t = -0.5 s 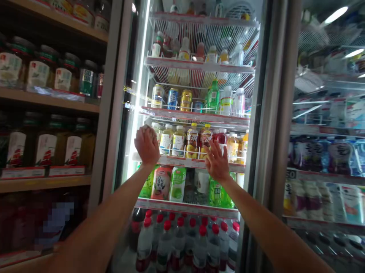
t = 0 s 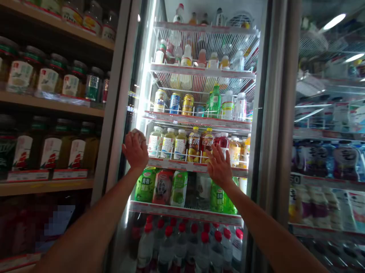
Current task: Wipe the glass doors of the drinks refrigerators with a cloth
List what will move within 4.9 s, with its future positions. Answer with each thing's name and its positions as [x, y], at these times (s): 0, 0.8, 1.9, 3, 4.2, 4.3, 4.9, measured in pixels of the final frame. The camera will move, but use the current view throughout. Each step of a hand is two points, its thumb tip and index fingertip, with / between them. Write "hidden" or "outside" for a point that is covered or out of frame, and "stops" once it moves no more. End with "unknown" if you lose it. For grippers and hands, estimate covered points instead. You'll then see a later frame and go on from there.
small beige cleaning cloth: [136, 138] [154, 148] [169, 169] [166, 177] [137, 184] [154, 191] [167, 182]
left hand: [144, 141]/[139, 133] [160, 156]/[158, 146] [169, 177]/[173, 167] [168, 187]/[172, 178] [142, 191]/[140, 179] [157, 200]/[161, 188] [173, 191]/[171, 177]
right hand: [209, 162]/[205, 151] [209, 162]/[205, 150] [209, 163]/[205, 151] [210, 163]/[206, 150] [210, 163]/[206, 151] [210, 163]/[206, 151] [206, 170]/[202, 158]

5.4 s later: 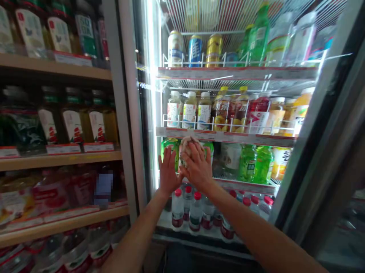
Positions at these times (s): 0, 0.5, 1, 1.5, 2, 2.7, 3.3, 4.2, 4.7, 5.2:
small beige cleaning cloth: [188, 149] [214, 138] [221, 149] [222, 173] [253, 183] [295, 165] [224, 185] [192, 183] [170, 169] [158, 163]
left hand: [185, 168]/[175, 151] [184, 162]/[178, 149] [183, 162]/[177, 148] [184, 162]/[178, 148] [201, 178]/[198, 163] [211, 192]/[212, 176] [200, 198]/[198, 182] [175, 194]/[174, 179] [155, 189]/[154, 175] [144, 183]/[142, 167]
right hand: [182, 165]/[182, 153] [217, 153]/[211, 142] [223, 162]/[216, 153] [225, 182]/[217, 175] [253, 190]/[246, 180] [286, 180]/[287, 166] [230, 193]/[219, 185] [199, 193]/[187, 187] [174, 179]/[163, 173] [163, 173]/[151, 168]

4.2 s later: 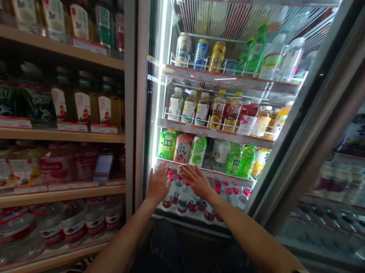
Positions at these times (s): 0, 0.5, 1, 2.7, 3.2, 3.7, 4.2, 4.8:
small beige cleaning cloth: [184, 170] [165, 156] [156, 149] [228, 43] [270, 20] [281, 14] outside [158, 37]
left hand: [167, 178]/[168, 165] [151, 171]/[151, 160] [142, 165]/[141, 151] [189, 67]/[186, 50] [176, 50]/[164, 33] [174, 50]/[160, 36] [173, 53]/[160, 37] [146, 58]/[141, 44]
right hand: [188, 178]/[179, 172] [169, 165]/[160, 158] [160, 158]/[150, 152] [226, 62]/[221, 45] [260, 36]/[263, 14] [265, 33]/[277, 5] [250, 10]/outside [163, 48]/[153, 33]

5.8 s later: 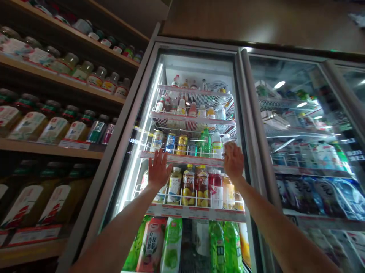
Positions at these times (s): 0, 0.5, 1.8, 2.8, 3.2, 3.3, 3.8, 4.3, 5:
small beige cleaning cloth: [230, 149] [233, 151] [233, 154] [229, 151] [221, 150] [202, 154] [192, 167] [203, 166] [220, 158]
right hand: [223, 156]/[221, 145] [225, 155]/[224, 146] [225, 161]/[224, 151] [219, 156]/[219, 148] [215, 157]/[214, 147] [201, 164]/[198, 153] [197, 174]/[191, 164] [208, 176]/[202, 166] [215, 167]/[214, 156]

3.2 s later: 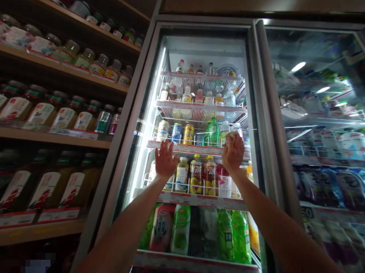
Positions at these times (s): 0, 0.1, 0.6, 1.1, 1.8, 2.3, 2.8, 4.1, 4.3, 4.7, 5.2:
small beige cleaning cloth: [231, 139] [210, 143] [200, 156] [211, 155] [230, 147] [204, 151] [208, 154] [169, 149] [193, 151] [164, 149] [181, 147]
left hand: [176, 154]/[173, 143] [176, 154]/[173, 143] [176, 154]/[173, 143] [176, 155]/[173, 144] [176, 157]/[173, 145] [176, 157]/[173, 145] [176, 157]/[173, 145] [177, 151]/[176, 142] [194, 157]/[195, 147] [172, 152]/[170, 143] [188, 152]/[187, 143]
right hand: [224, 146]/[223, 135] [209, 153]/[205, 142] [205, 164]/[198, 153] [217, 165]/[210, 155] [224, 156]/[223, 145] [206, 161]/[201, 149] [210, 163]/[209, 149] [230, 169]/[234, 158] stops

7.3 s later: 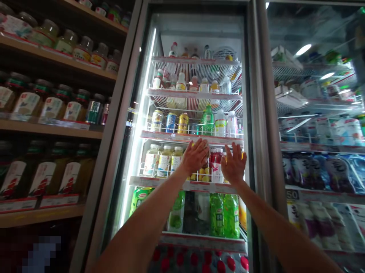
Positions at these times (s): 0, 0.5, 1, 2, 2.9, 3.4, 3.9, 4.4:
small beige cleaning cloth: [201, 147] [198, 145] [204, 150] [189, 144] [143, 137] [140, 139] [151, 136] [169, 138]
left hand: [203, 156]/[207, 149] [199, 153]/[204, 145] [207, 159]/[211, 152] [193, 151]/[195, 142] [151, 138]/[147, 130] [145, 139]/[141, 130] [160, 139]/[158, 129] [175, 144]/[176, 134]

